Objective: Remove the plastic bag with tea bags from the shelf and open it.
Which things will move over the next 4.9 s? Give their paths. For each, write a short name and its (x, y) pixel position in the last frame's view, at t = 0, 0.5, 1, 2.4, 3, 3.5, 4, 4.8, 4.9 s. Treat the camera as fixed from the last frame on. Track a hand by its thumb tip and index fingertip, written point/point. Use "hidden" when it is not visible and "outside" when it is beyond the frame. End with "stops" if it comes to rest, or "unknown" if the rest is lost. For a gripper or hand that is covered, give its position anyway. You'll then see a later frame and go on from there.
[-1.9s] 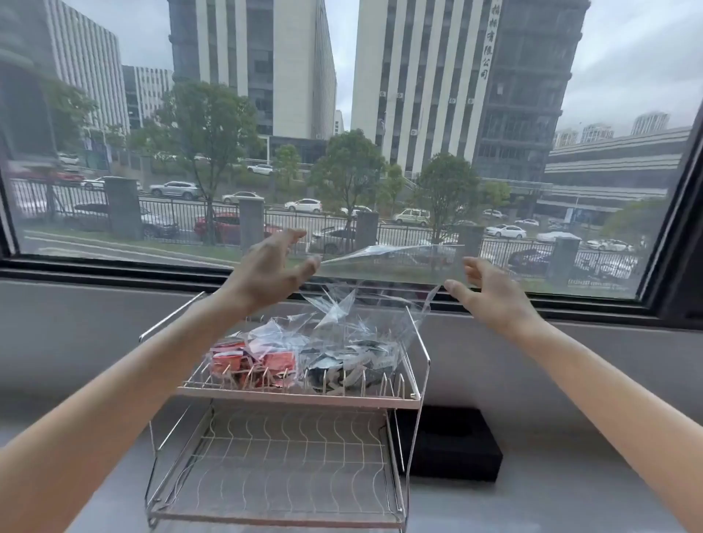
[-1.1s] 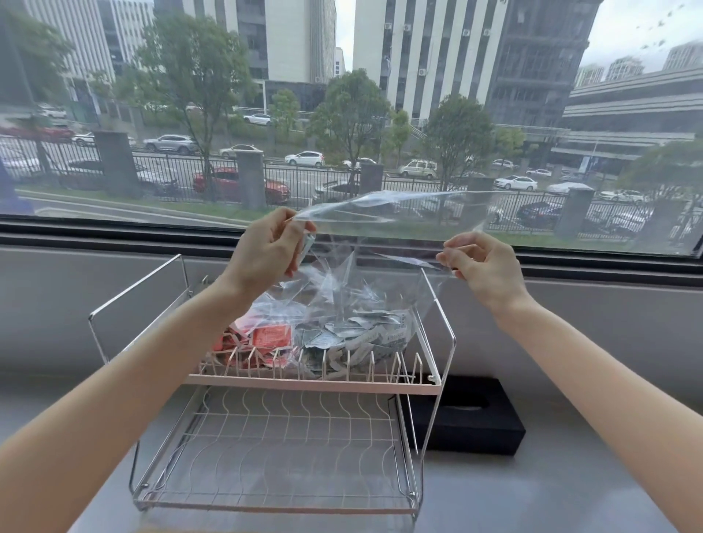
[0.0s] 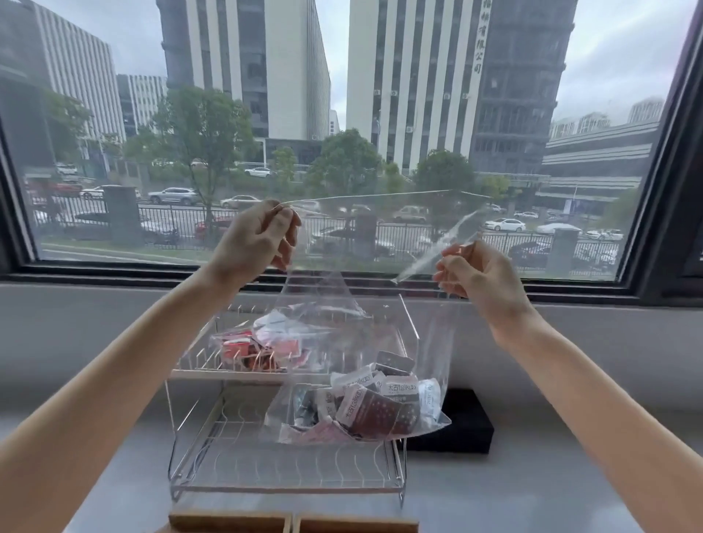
clear plastic bag for green and white tea bags: (368, 321) (360, 466) outside outside outside outside outside stops
bunch of green and white tea bags: (362, 404) outside outside outside outside outside outside stops
left hand: (290, 217)/(301, 232) (297, 360)/(306, 368) (303, 453)/(316, 464) (354, 479)/(338, 507) (339, 473)/(344, 485) (351, 473)/(347, 496) (344, 482)/(339, 494) (334, 479)/(333, 497) (326, 473)/(334, 491)
right hand: (444, 259)/(442, 257) (434, 415)/(433, 422) outside/(432, 532) (344, 471)/(334, 494) (350, 440)/(330, 476) (348, 467)/(332, 479) (363, 441)/(344, 469) (361, 444)/(349, 470) (365, 448)/(347, 477)

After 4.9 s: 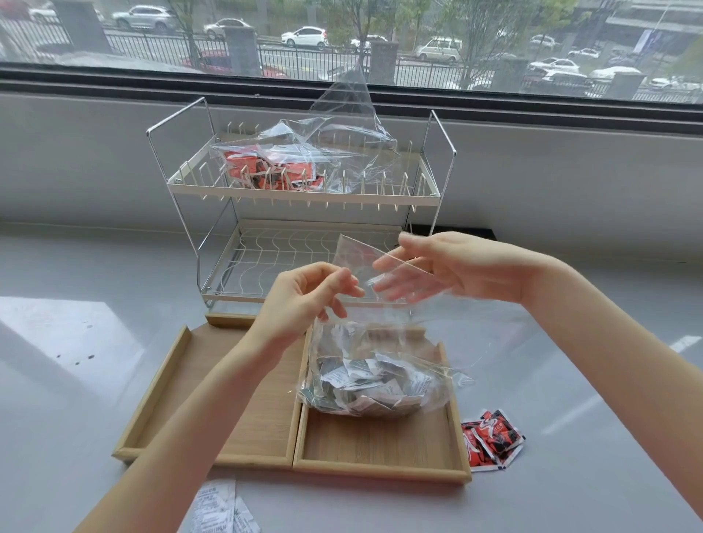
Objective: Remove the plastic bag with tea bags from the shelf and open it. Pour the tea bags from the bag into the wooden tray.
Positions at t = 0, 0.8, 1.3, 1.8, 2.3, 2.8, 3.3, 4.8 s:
clear plastic bag for green and white tea bags: (382, 334) (388, 320) (369, 323) (385, 345) (387, 346) (390, 351) (387, 317) (371, 331)
bunch of green and white tea bags: (371, 385) (371, 386) (347, 381) (384, 400) (381, 404) (383, 409) (393, 382) (364, 393)
left hand: (350, 269)/(358, 285) (337, 251)/(343, 248) (373, 265)/(379, 250) (395, 261)/(388, 262) (393, 263)/(386, 266) (369, 248)/(360, 253) (339, 161)/(333, 170) (363, 276)/(348, 265)
right hand: (392, 246)/(372, 273) (387, 228)/(392, 220) (351, 285)/(360, 257) (389, 269)/(366, 248) (389, 273)/(360, 265) (385, 286)/(379, 268) (379, 220)/(372, 229) (352, 275)/(357, 265)

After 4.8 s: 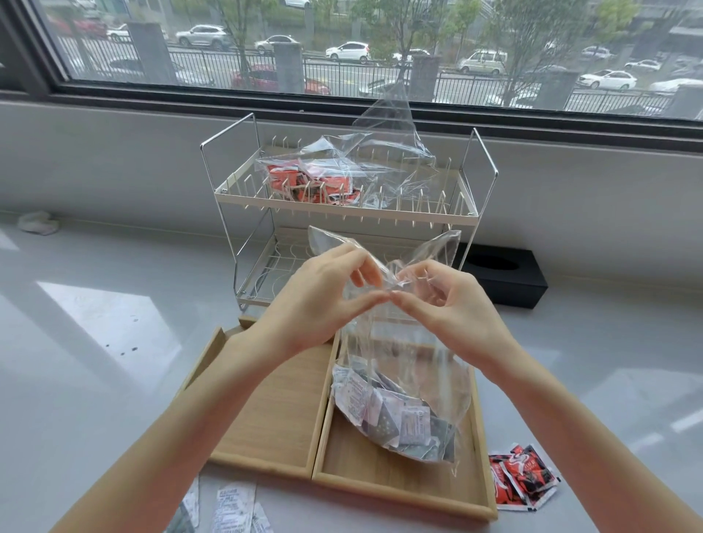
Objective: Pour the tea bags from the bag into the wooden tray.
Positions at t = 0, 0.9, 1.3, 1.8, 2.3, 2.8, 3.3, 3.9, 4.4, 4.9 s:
clear plastic bag for green and white tea bags: (401, 352) (406, 339) (407, 338) (395, 323) (389, 314) (399, 313) (399, 307) (392, 311) (397, 327) (402, 396)
bunch of green and white tea bags: (390, 415) (397, 402) (398, 401) (397, 392) (395, 385) (392, 382) (393, 382) (389, 386) (389, 401) (402, 454)
left hand: (396, 296)/(381, 283) (382, 271)/(372, 260) (348, 247)/(350, 251) (331, 218)/(327, 223) (298, 181)/(307, 198) (342, 338)/(344, 271) (363, 371)/(351, 342) (351, 368)/(357, 374) (331, 359)/(335, 357) (339, 415)/(348, 430)
right hand: (384, 294)/(390, 284) (407, 278)/(413, 262) (415, 276)/(417, 266) (418, 270)/(420, 254) (433, 262)/(437, 248) (447, 262)/(450, 240) (463, 262)/(445, 255) (432, 367)/(429, 369) (451, 378)/(451, 386) (483, 438)/(479, 450)

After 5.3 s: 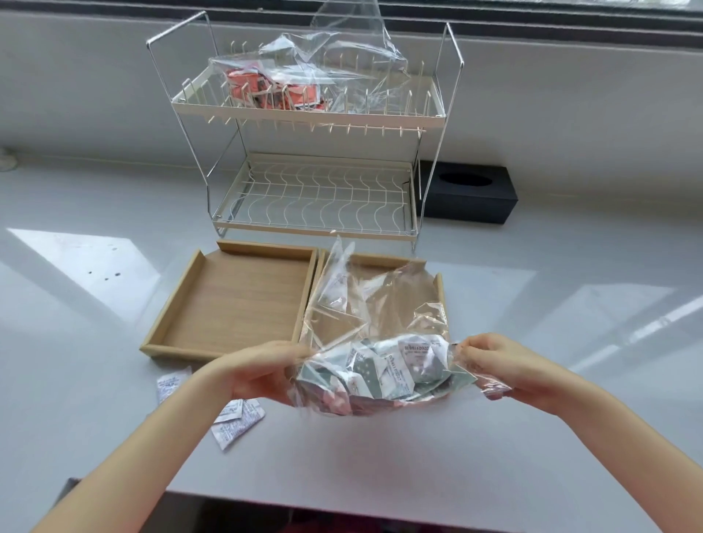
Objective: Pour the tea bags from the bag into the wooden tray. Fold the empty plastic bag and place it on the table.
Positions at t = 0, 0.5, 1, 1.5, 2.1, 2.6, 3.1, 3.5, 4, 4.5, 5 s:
clear plastic bag for green and white tea bags: (379, 335) (381, 300) (383, 246) (379, 223) (393, 157) (365, 116) (350, 260) (352, 305) (352, 302) (351, 260) (368, 257)
bunch of green and white tea bags: (379, 374) (350, 310) (359, 281) (372, 293) (373, 306) stops
left hand: (322, 359)/(333, 369) (307, 290)/(327, 290) (295, 215)/(310, 232) (273, 148)/(307, 181) (275, 65)/(284, 105) (226, 62)/(255, 76) (276, 311)/(270, 280) (286, 324)/(280, 328) (279, 281)/(274, 262) (262, 236)/(264, 224) (280, 194)/(286, 191)
right hand: (458, 357)/(461, 365) (462, 280)/(450, 275) (487, 201)/(480, 187) (490, 173)/(473, 159) (537, 42)/(525, 58) (563, 17)/(502, 53) (422, 311)/(431, 295) (416, 326)/(429, 310) (413, 281)/(425, 271) (435, 234)/(427, 223) (472, 201)/(470, 198)

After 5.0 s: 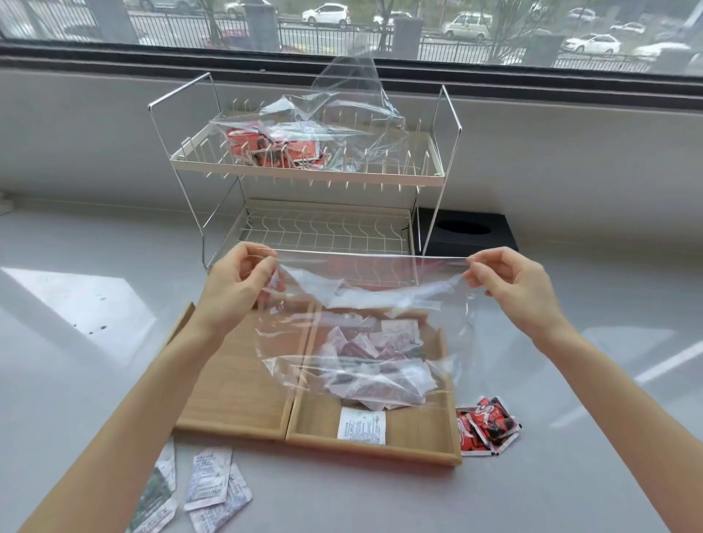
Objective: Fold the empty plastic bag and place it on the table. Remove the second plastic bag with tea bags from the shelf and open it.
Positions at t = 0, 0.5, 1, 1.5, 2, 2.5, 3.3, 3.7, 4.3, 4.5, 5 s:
clear plastic bag for green and white tea bags: (368, 324) (488, 314) (508, 320) (494, 323) (504, 316) (493, 311) stops
clear plastic bag of red tea bags: (313, 129) (313, 129) (313, 129) (313, 129) (313, 129) (313, 129) (313, 129) (322, 133) (333, 145) (329, 137) (291, 27)
left hand: (277, 257)/(282, 255) (413, 260)/(408, 253) (449, 278)/(439, 263) (451, 287)/(441, 270) (471, 286)/(460, 272) (433, 299)/(425, 272) (283, 161)/(276, 135) (292, 92)/(277, 77) (331, 89)/(324, 79) (321, 69)/(322, 75) outside
right hand: (475, 264)/(473, 262) (562, 263)/(556, 263) (565, 276)/(562, 277) (545, 290)/(545, 277) (535, 291)/(529, 275) (497, 308)/(488, 274) (384, 162)/(380, 134) (381, 94)/(386, 79) (367, 99)/(369, 89) (366, 79)/(366, 75) outside

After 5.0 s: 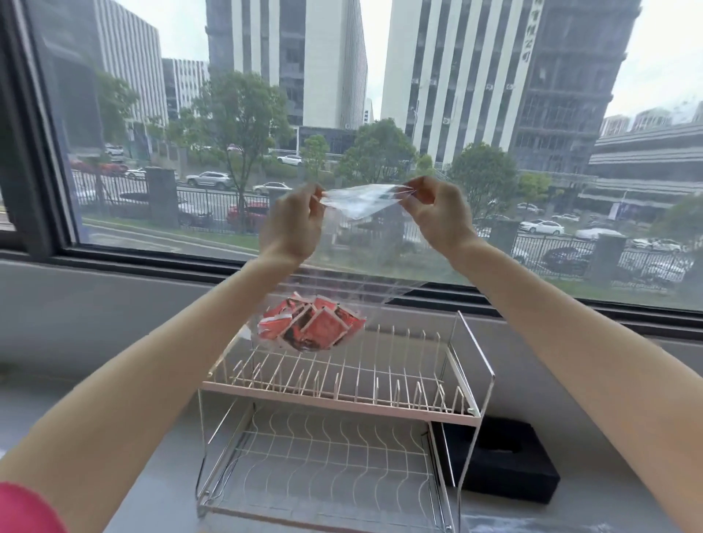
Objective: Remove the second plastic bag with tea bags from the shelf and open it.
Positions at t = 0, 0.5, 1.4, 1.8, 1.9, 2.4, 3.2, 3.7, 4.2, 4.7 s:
clear plastic bag of red tea bags: (335, 275) (373, 339) outside outside outside outside outside outside outside outside
left hand: (315, 193)/(320, 186) (338, 175)/(331, 171) outside outside outside outside outside outside outside (299, 529)/outside
right hand: (398, 187)/(400, 179) (454, 146)/(448, 137) outside outside outside outside outside (444, 513)/outside outside outside

